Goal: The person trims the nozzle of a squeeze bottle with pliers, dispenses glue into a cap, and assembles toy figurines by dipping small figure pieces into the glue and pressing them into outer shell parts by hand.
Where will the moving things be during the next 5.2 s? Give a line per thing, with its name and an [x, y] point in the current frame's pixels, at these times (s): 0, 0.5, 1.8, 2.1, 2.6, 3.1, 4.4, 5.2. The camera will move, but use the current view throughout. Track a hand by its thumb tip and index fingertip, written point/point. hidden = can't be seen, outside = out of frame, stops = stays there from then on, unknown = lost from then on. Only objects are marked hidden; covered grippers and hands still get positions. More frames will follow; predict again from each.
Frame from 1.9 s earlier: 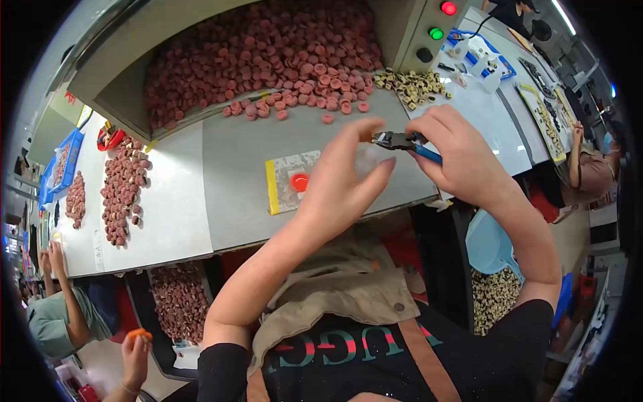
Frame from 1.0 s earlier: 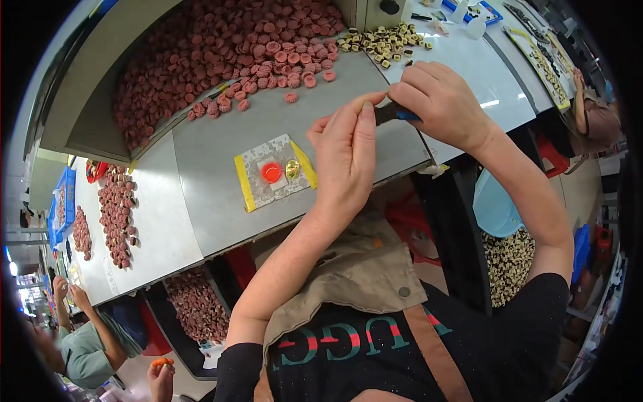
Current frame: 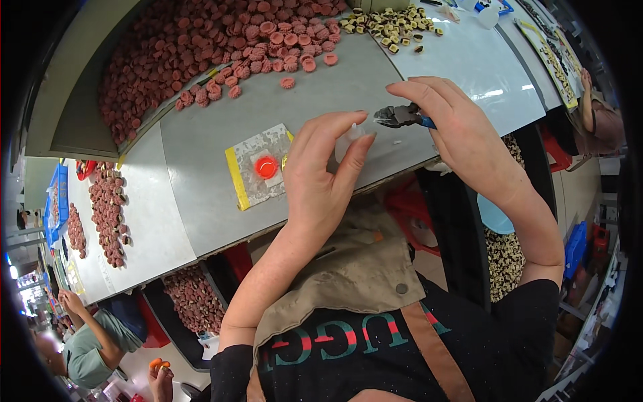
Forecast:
blue-handled cutting pliers: [406, 117] [391, 126] [409, 101] [423, 104] [390, 131] [403, 128] [490, 28] [437, 4]
translucent squeeze bottle: [349, 141] [345, 150] [348, 145] [352, 145] [303, 163] [213, 260] [177, 223] [198, 216]
left hand: [368, 140]/[358, 115] [367, 147]/[360, 119] [363, 143]/[354, 117] [368, 151]/[354, 110] [336, 154]/[295, 99] [231, 247]/[189, 232] [195, 205]/[160, 198] [214, 205]/[177, 192]
right hand: [437, 118]/[400, 89] [445, 121]/[382, 81] [438, 104]/[400, 77] [440, 115]/[421, 94] [405, 139]/[406, 125] [419, 136]/[413, 123] [493, 39]/[492, 41] outside

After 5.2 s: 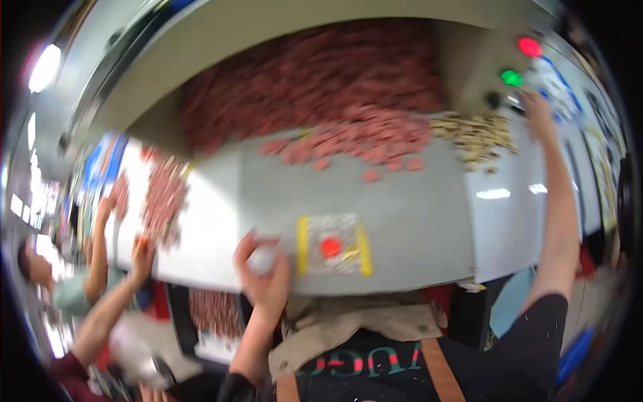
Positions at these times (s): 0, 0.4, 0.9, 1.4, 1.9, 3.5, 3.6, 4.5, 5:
translucent squeeze bottle: [262, 260] [269, 330] outside [229, 386] [304, 297] [367, 252] [366, 252] [394, 238] [562, 164]
left hand: [279, 255]/[249, 234] [313, 287]/[318, 241] [274, 371]/[370, 365] [323, 340]/[328, 291] [354, 287]/[343, 250] [279, 245]/[276, 226] stops
right hand: [524, 97]/[523, 92] [490, 146]/[451, 151] [319, 393]/[287, 361] [293, 336]/[270, 313] [364, 296]/[364, 249] [393, 258]/[383, 233] [394, 257]/[382, 232] [401, 247]/[410, 219] [553, 161]/[558, 160]

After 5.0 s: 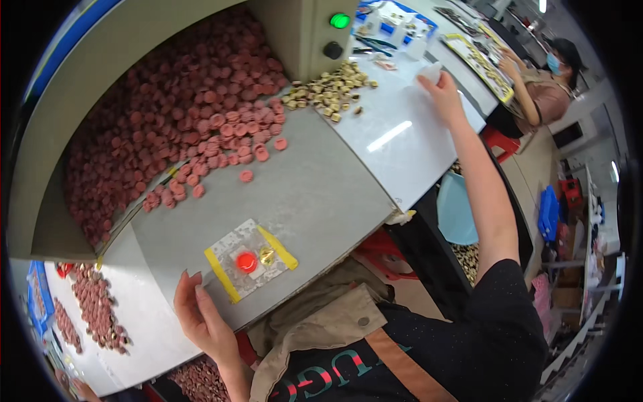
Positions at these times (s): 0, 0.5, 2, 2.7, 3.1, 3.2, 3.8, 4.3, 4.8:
translucent squeeze bottle: [430, 75] hidden [414, 80] stops
pink bumpy toy shell: hidden hidden [208, 269] [204, 279] [203, 277] [203, 277] [205, 280] [202, 275] [205, 283]
cream and black figure piece: hidden hidden [289, 182] [245, 267] [243, 266] [243, 266] [242, 271] [237, 258] [207, 283]
left hand: [198, 293]/[184, 274] [182, 266]/[176, 252] [195, 281]/[200, 254] [196, 290]/[196, 265] [196, 289]/[195, 265] [197, 290]/[196, 264] [196, 291]/[197, 267] [193, 287]/[192, 263] [194, 293]/[198, 270]
right hand: [420, 79]/[426, 76] [408, 70]/[412, 65] [296, 182]/[289, 171] [257, 265]/[241, 260] unknown

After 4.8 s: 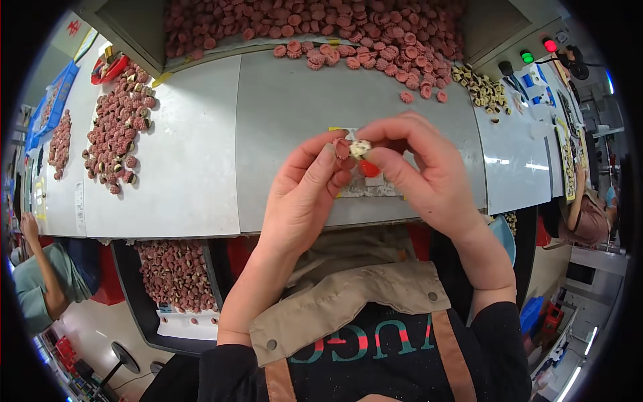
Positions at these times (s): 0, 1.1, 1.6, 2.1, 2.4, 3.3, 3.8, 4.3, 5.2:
pink bumpy toy shell: [342, 150] [362, 172] [337, 147] [345, 155] [346, 155] hidden hidden hidden hidden
cream and black figure piece: [360, 149] [367, 172] [332, 148] [340, 154] [341, 155] hidden hidden hidden hidden
assembled pink toy figurine: hidden hidden hidden hidden hidden hidden hidden [153, 98] [223, 192]
left hand: [322, 151]/[338, 132] [369, 181]/[342, 128] [321, 148]/[334, 124] [320, 150]/[342, 135] [326, 154]/[343, 139] [149, 147]/[139, 142] [148, 125]/[139, 108] [158, 97]/[153, 93] [203, 207]/[213, 169]
right hand: [376, 154]/[367, 139] [363, 181]/[370, 161] [387, 177]/[391, 146] [369, 158]/[365, 143] [366, 157]/[364, 148] [439, 153]/[435, 146] [435, 151]/[430, 143] [440, 152]/[436, 143] [241, 194]/[235, 172]

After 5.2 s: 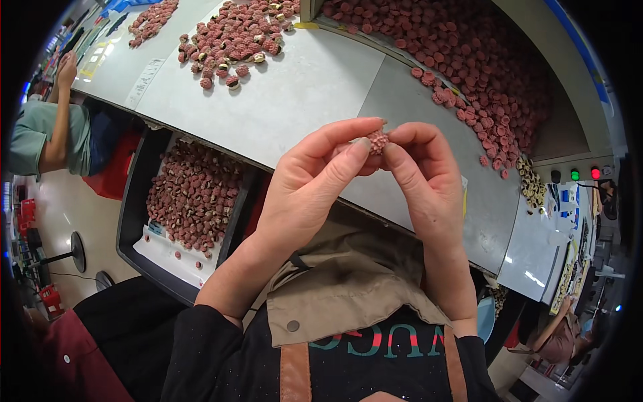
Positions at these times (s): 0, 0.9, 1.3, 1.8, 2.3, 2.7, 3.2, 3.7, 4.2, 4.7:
assembled pink toy figurine: [377, 143] [370, 154] [368, 165] [368, 170] [364, 165] [344, 147] [339, 126] [352, 137] [339, 123] hidden
left hand: [360, 142]/[375, 121] [351, 155]/[360, 138] [355, 167]/[357, 132] [363, 185]/[365, 154] [357, 179]/[356, 154] [343, 161]/[337, 136] [333, 139]/[328, 115] [345, 150]/[344, 126] [340, 128]/[339, 110] [354, 141]/[364, 114]
right hand: [391, 154]/[392, 135] [379, 164]/[376, 143] [386, 163]/[379, 143] [386, 172]/[379, 159] [380, 167]/[367, 158] [361, 147]/[352, 143] [358, 130]/[344, 125] [373, 142]/[359, 138] [396, 176]/[381, 161] [393, 249]/[380, 243]

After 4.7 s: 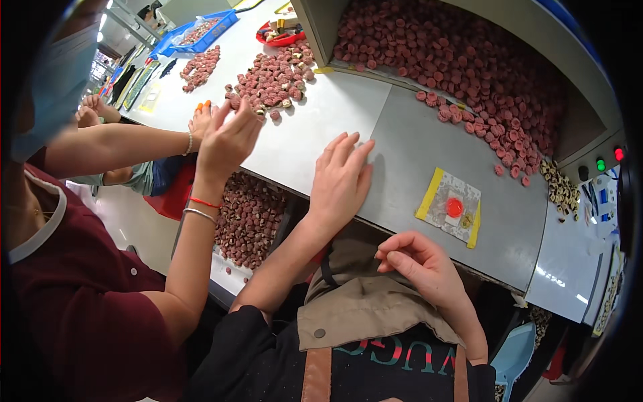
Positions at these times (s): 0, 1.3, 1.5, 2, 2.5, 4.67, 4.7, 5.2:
pink bumpy toy shell: hidden hidden hidden [444, 94] [436, 167] hidden hidden hidden
left hand: [366, 166]/[370, 142] [441, 112]/[444, 103] [451, 112]/[452, 106] [443, 100]/[443, 92] [425, 156]/[441, 145] [401, 175]/[408, 145] [395, 166]/[404, 139] [351, 107]/[356, 83]
right hand: [393, 255]/[384, 251] [515, 184]/[516, 174] [524, 193]/[526, 184] [552, 199]/[555, 191] [551, 200]/[554, 192] [403, 165]/[431, 163] [398, 159]/[428, 160] [349, 93]/[383, 89]

